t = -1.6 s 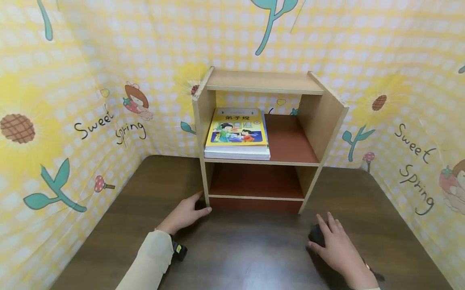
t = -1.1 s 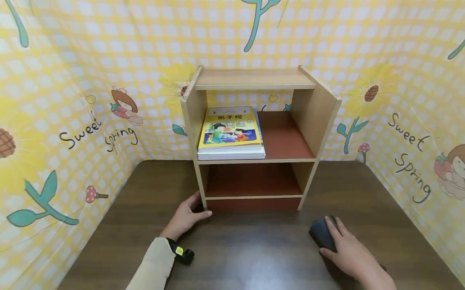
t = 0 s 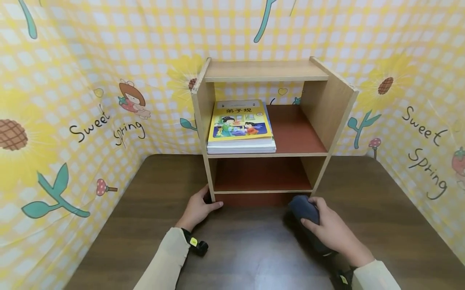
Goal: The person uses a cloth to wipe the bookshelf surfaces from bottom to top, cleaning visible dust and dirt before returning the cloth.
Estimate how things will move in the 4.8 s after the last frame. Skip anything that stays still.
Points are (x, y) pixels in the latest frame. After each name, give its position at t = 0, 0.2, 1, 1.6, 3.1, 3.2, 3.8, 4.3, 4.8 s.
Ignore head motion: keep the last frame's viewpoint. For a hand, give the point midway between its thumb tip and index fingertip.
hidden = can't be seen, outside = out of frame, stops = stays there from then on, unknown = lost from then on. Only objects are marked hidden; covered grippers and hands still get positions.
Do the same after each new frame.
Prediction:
dark blue cloth with yellow trim: (307, 216) (301, 212) (293, 189) (292, 180) (239, 185) (237, 185) (229, 183) stops
right hand: (295, 208) (288, 202) (287, 175) (291, 159) (231, 158) (228, 159) (226, 166) (224, 170) (225, 158)

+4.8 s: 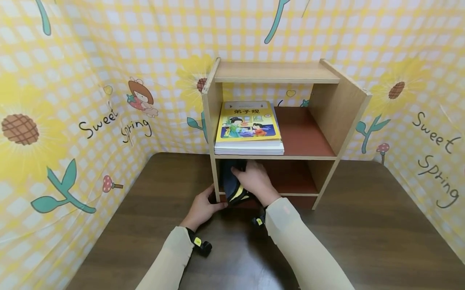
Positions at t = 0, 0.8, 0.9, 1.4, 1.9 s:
right hand: (231, 159) (219, 164) stops

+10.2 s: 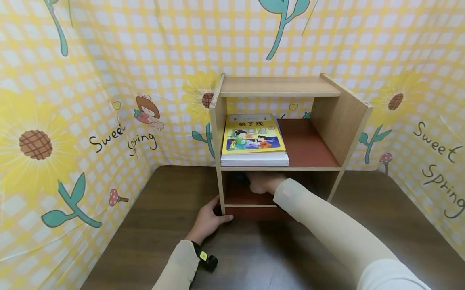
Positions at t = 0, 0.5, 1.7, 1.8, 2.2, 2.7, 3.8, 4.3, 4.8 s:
dark blue cloth with yellow trim: (241, 180) (243, 184) (247, 193) (247, 194) (249, 196) (251, 198) (269, 205) (277, 204) (283, 201)
right hand: (239, 177) (238, 182) (239, 192) (240, 193) (242, 195) (243, 198) (262, 204) (270, 203) (276, 199)

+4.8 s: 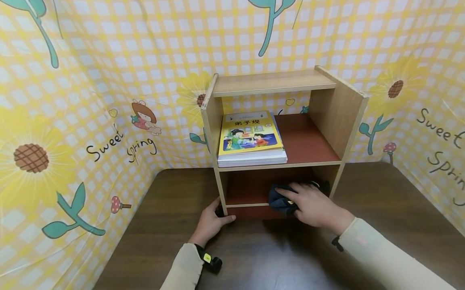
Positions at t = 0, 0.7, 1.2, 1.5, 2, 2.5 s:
dark blue cloth with yellow trim: (284, 199) (282, 189) (277, 184) (277, 182) (273, 178) (272, 175)
right hand: (277, 197) (276, 186) (271, 181) (270, 180) (269, 173) (266, 169)

